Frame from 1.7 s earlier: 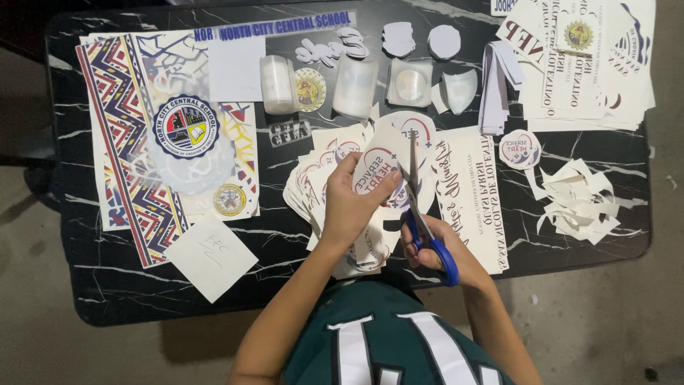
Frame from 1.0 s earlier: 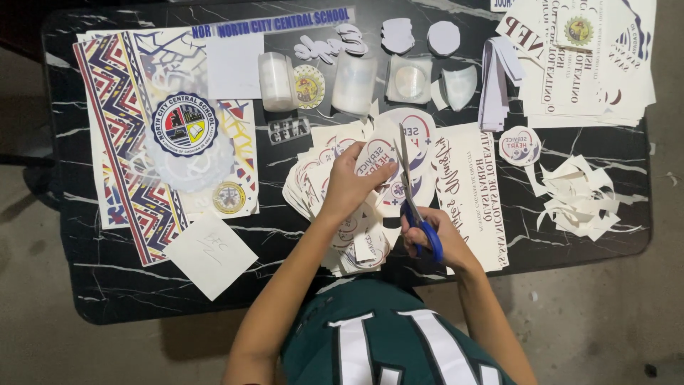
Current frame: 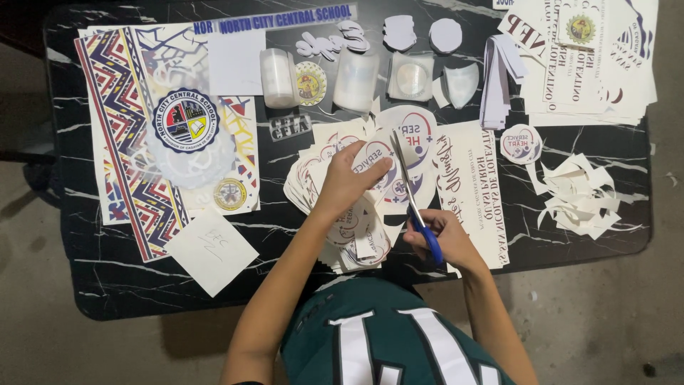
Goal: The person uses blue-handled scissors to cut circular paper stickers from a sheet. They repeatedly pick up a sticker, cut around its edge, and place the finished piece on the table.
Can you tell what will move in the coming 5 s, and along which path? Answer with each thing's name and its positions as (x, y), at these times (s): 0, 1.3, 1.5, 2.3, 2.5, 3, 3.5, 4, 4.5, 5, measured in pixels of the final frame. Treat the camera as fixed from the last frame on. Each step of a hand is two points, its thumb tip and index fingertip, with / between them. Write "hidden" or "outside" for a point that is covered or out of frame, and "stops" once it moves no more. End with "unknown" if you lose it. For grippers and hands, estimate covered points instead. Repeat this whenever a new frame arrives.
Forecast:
blue-handled scissors: (413, 207) (412, 215) (411, 216) (408, 218) (406, 217) (416, 193) (439, 193) (478, 209) (555, 230) (521, 201)
round Heart Service paper sticker: (373, 164) (369, 184) (368, 190) (364, 193) (363, 193) (377, 217) (398, 207) (454, 219) (513, 165) (514, 148)
left hand: (390, 162)/(386, 153) (381, 190)/(379, 164) (381, 201)/(384, 182) (376, 199)/(374, 196) (374, 200)/(370, 195) (380, 220)/(385, 211) (374, 189)/(374, 184) (436, 216)/(437, 199) (492, 159)/(486, 152) (466, 164)/(458, 152)
right hand: (404, 238)/(411, 237) (408, 252)/(418, 247) (410, 261)/(414, 246) (409, 263)/(417, 250) (409, 263)/(419, 251) (399, 213)/(397, 205) (417, 207)/(421, 202) (464, 227)/(470, 221) (534, 246)/(544, 242) (508, 229)/(513, 221)

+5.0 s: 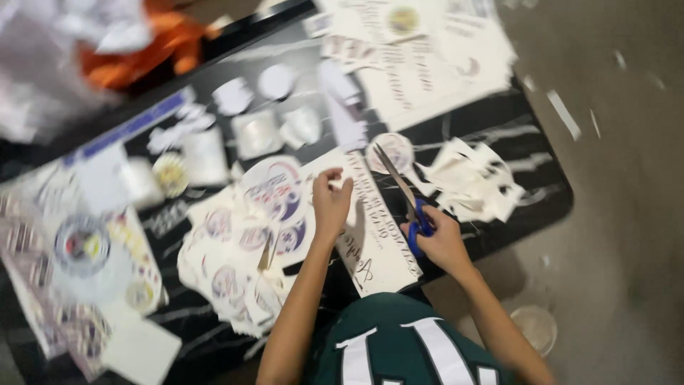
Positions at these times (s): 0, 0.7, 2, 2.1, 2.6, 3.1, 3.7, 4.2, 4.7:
blue-handled scissors: (409, 198) (237, 215) (291, 200) (286, 200) (280, 244) (299, 216) (280, 232) (270, 284) (270, 283)
Heart Service paper sticker with square corner: hidden (217, 257) (245, 247) (236, 250) (201, 237) (235, 268) (228, 265) (196, 252) (196, 255)
left hand: (349, 179)/(339, 170) (232, 256)/(204, 240) (211, 244)/(211, 231) (205, 253)/(213, 236) (195, 253)/(212, 239) (223, 285)/(205, 268) (215, 283)/(210, 256) (203, 259)/(188, 235) (210, 262)/(194, 238)
right hand: (404, 229)/(411, 219) (248, 243)/(251, 220) (273, 244)/(282, 226) (268, 245)/(276, 227) (264, 309)/(283, 258) (271, 272)/(283, 246) (260, 280)/(278, 235) (259, 339)/(273, 288) (259, 334)/(270, 289)

